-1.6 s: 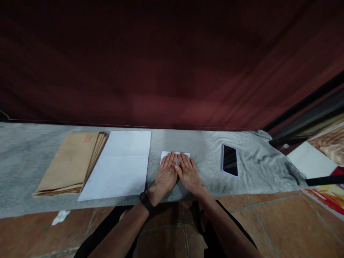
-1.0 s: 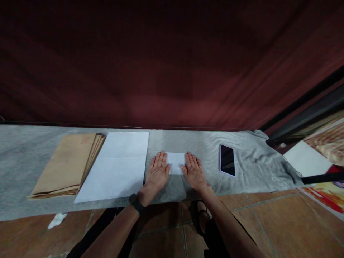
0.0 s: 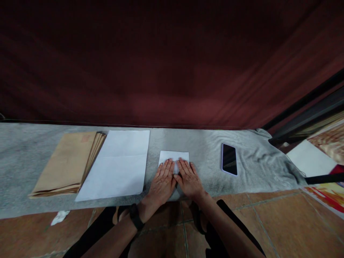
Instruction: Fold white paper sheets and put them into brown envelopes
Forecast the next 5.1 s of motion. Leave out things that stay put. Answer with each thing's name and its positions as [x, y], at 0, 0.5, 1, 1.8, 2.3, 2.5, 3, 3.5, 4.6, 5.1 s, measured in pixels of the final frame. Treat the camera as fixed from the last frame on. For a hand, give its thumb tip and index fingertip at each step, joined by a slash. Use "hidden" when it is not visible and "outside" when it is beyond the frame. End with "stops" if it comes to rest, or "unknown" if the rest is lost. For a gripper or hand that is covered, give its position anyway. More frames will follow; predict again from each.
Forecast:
left hand: [172, 178]/[174, 163] [170, 176]/[168, 162] [171, 178]/[170, 163] [178, 183]/[179, 168] [175, 182]/[176, 168] [176, 182]/[176, 167] [175, 179]/[171, 164] [177, 170]/[175, 157] [171, 164]/[166, 153] [172, 164]/[167, 153]
right hand: [176, 176]/[178, 163] [182, 174]/[185, 160] [179, 174]/[181, 160] [184, 171]/[185, 159] [172, 176]/[173, 162] [174, 174]/[176, 160] [184, 170]/[185, 157] [184, 169]/[186, 157] [185, 169]/[188, 157] [188, 164]/[190, 154]

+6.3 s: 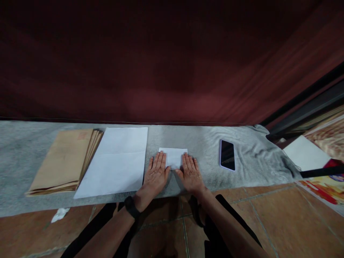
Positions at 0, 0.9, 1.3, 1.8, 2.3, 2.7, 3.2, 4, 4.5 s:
left hand: [168, 168]/[165, 155] [171, 178]/[175, 164] [171, 179]/[173, 164] [174, 180]/[170, 164] [174, 180]/[167, 162] [173, 179]/[165, 162] [171, 173]/[172, 157] [170, 166]/[168, 153] [170, 166]/[168, 153]
right hand: [177, 170]/[183, 156] [172, 177]/[174, 161] [172, 178]/[176, 163] [175, 177]/[179, 162] [178, 176]/[183, 161] [180, 176]/[185, 161] [175, 174]/[178, 158] [178, 169]/[182, 155] [178, 166]/[181, 153]

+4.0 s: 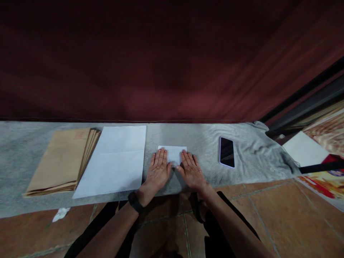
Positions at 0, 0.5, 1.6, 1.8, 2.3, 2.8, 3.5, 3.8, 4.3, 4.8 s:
left hand: [169, 164]/[166, 151] [169, 164]/[167, 152] [165, 161]/[161, 149] [164, 161]/[161, 149] [178, 181]/[179, 166] [180, 183]/[181, 167] [182, 171]/[184, 159] [179, 165]/[181, 153] [169, 159]/[168, 147] [178, 174]/[179, 160]
right hand: [177, 167]/[181, 153] [177, 164]/[180, 151] [179, 163]/[183, 151] [178, 167]/[181, 153] [180, 170]/[180, 158] [179, 172]/[176, 160] [181, 172]/[181, 157] [181, 173]/[182, 159] [182, 172]/[185, 157] [179, 172]/[178, 159]

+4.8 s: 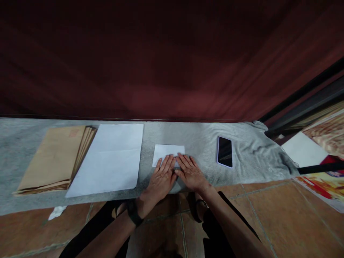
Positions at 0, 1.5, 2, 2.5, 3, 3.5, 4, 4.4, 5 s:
small folded white paper: [169, 156] [169, 156] [169, 157] [172, 157] [179, 147] [171, 155] [171, 157] stops
left hand: [174, 174]/[176, 160] [171, 175]/[169, 160] [161, 164]/[161, 154] [157, 156]/[156, 149] [161, 156]/[161, 148] [158, 159]/[155, 143] [155, 157]/[159, 141] [163, 160]/[164, 149] [167, 176]/[167, 160]
right hand: [176, 172]/[175, 158] [174, 167]/[174, 153] [170, 170]/[170, 156] [166, 173]/[169, 156] [181, 153]/[177, 152] [185, 154]/[184, 151] [184, 162]/[184, 155] [184, 161]/[187, 152] [169, 174]/[173, 158]

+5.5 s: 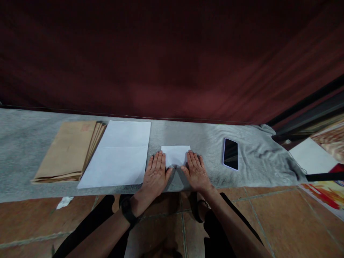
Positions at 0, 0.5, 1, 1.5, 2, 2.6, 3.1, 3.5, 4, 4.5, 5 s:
left hand: [170, 168]/[165, 154] [174, 165]/[177, 152] [171, 160]/[168, 147] [175, 172]/[177, 158] [176, 177]/[170, 159] [176, 182]/[176, 165] [175, 176]/[177, 162] [180, 170]/[183, 158] [175, 161]/[174, 149] [176, 171]/[177, 157] [176, 167]/[174, 155]
right hand: [182, 167]/[187, 153] [173, 163]/[175, 151] [179, 161]/[184, 148] [175, 170]/[178, 155] [179, 176]/[184, 159] [175, 184]/[178, 165] [180, 178]/[183, 161] [181, 177]/[183, 162] [181, 176]/[183, 161] [175, 167]/[176, 154] [178, 162]/[181, 149]

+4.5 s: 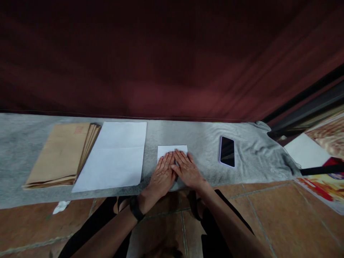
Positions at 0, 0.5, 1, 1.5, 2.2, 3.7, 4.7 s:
left hand: [173, 171]/[174, 157] [173, 167]/[171, 155] [168, 159]/[164, 148] [174, 172]/[176, 157] [170, 160]/[168, 149] [171, 176]/[167, 160] [175, 172]/[175, 158]
right hand: [172, 167]/[173, 154] [175, 161]/[178, 149] [179, 161]/[184, 148] [171, 169]/[172, 154] [175, 161]/[178, 149] [177, 175]/[182, 159] [172, 168]/[173, 155]

